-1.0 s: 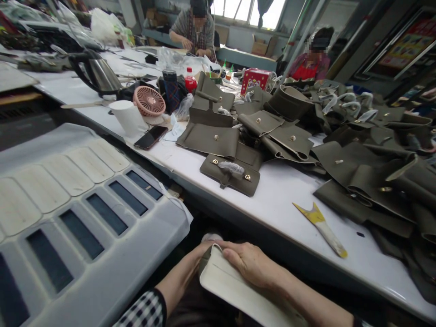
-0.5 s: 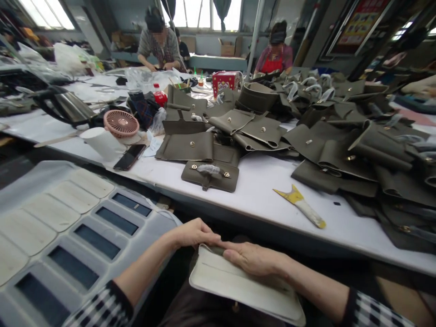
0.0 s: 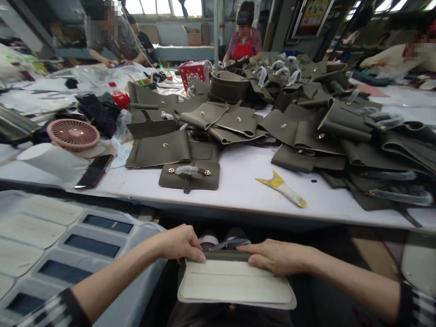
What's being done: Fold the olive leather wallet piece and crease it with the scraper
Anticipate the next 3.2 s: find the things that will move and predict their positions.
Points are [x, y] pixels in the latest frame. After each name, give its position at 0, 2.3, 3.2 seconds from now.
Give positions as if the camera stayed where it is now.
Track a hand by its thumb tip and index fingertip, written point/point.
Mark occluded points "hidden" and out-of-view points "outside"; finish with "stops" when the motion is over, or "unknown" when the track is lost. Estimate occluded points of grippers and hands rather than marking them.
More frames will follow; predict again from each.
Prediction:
olive leather wallet piece with cream lining: [235, 280] [223, 272] [226, 277]
left hand: [204, 260]/[203, 261] [263, 291]/[255, 304] [258, 304]/[253, 308]
right hand: [251, 261]/[239, 249] [284, 283]/[275, 285] outside/[268, 306]

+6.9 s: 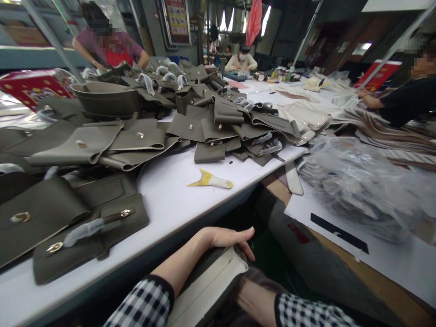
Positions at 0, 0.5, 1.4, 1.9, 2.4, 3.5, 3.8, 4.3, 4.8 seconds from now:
olive leather wallet piece with cream lining: [208, 289] [207, 287] [205, 285] [210, 281] [210, 280] [208, 279] [206, 278] [207, 276] [196, 290]
yellow scraper with taped handle: [211, 181] [211, 181] [235, 186] [267, 289] [262, 285] [255, 289] [253, 290] [246, 287] [223, 284]

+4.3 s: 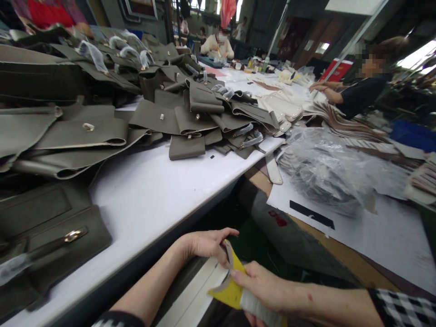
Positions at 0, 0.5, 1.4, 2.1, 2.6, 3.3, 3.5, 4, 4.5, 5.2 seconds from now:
olive leather wallet piece with cream lining: [194, 292] [181, 318] [201, 310] [203, 300] [201, 308] [199, 309] [198, 312] [197, 316] [197, 326] outside
yellow scraper with taped handle: [238, 291] [213, 294] [233, 253] [213, 241] [223, 237] [229, 233] [227, 235] [228, 235] [231, 246] [243, 262]
left hand: [230, 272]/[242, 237] [232, 244]/[228, 231] [217, 251]/[223, 251] [217, 254]/[223, 257] [217, 256]/[216, 271] [217, 259]/[195, 228] [217, 257]/[207, 229] [217, 256]/[216, 253] [219, 256]/[215, 262] [218, 259]/[219, 257]
right hand: [234, 272]/[233, 292] [213, 269]/[213, 321] [232, 255]/[221, 249] [208, 247]/[211, 266] [220, 243]/[222, 251] [214, 230]/[228, 227] [210, 235]/[223, 227] [208, 236]/[222, 230] [213, 243]/[224, 239] [229, 250]/[242, 255]

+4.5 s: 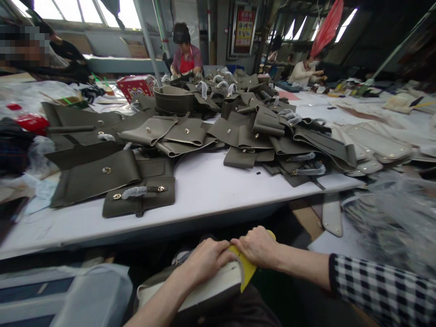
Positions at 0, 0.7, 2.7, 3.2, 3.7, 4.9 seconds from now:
olive leather wallet piece with cream lining: [201, 291] [197, 291] hidden hidden [174, 293] [171, 300]
yellow scraper with taped handle: [248, 259] [253, 283] [153, 268] [145, 270] [146, 273] [160, 278]
right hand: [233, 242]/[244, 248] [245, 256]/[255, 272] [127, 266]/[151, 259] [107, 293]/[139, 268] [109, 291]/[138, 270] [126, 283]/[156, 273]

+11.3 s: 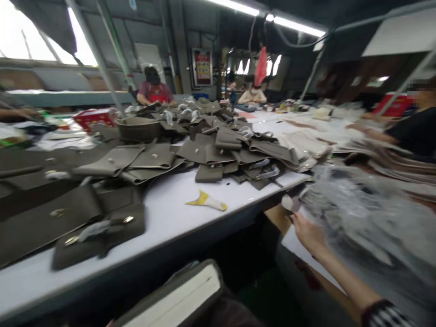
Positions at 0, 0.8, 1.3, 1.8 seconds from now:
olive base panel with four studs: [289, 205] outside [162, 313] [164, 310]
right hand: [291, 218]/[291, 218] [209, 284]/[213, 299] [203, 268]/[218, 280] [203, 267]/[219, 278]

